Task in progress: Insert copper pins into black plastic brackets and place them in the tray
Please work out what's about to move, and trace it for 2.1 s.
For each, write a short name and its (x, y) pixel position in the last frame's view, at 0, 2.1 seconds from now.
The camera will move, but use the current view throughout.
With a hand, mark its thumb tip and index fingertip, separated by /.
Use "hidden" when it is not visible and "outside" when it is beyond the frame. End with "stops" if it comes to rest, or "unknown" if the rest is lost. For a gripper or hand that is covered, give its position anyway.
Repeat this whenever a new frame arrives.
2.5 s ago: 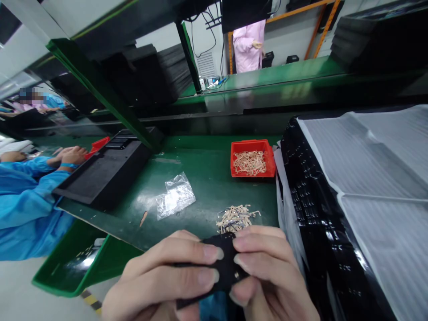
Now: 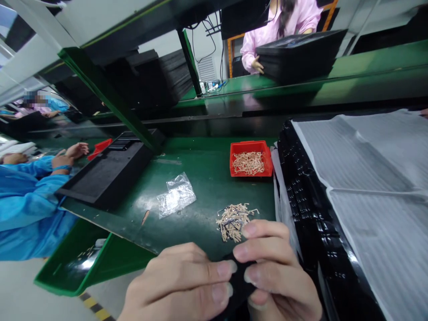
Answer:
left hand: (225, 315)/(236, 291) (206, 306)/(217, 285)
right hand: (272, 276)/(248, 286) (268, 289)/(244, 292)

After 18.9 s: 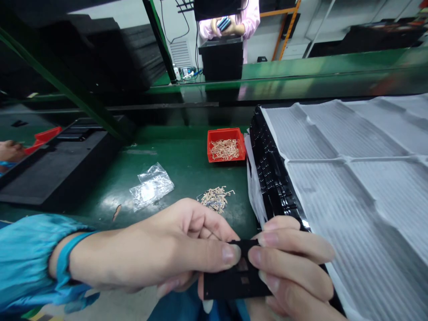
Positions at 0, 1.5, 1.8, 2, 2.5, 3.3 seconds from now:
left hand: (263, 250)/(241, 277) (195, 150)/(194, 145) (202, 196)/(202, 190) (203, 196)/(200, 192) (178, 183)/(185, 192) (179, 193)/(191, 199)

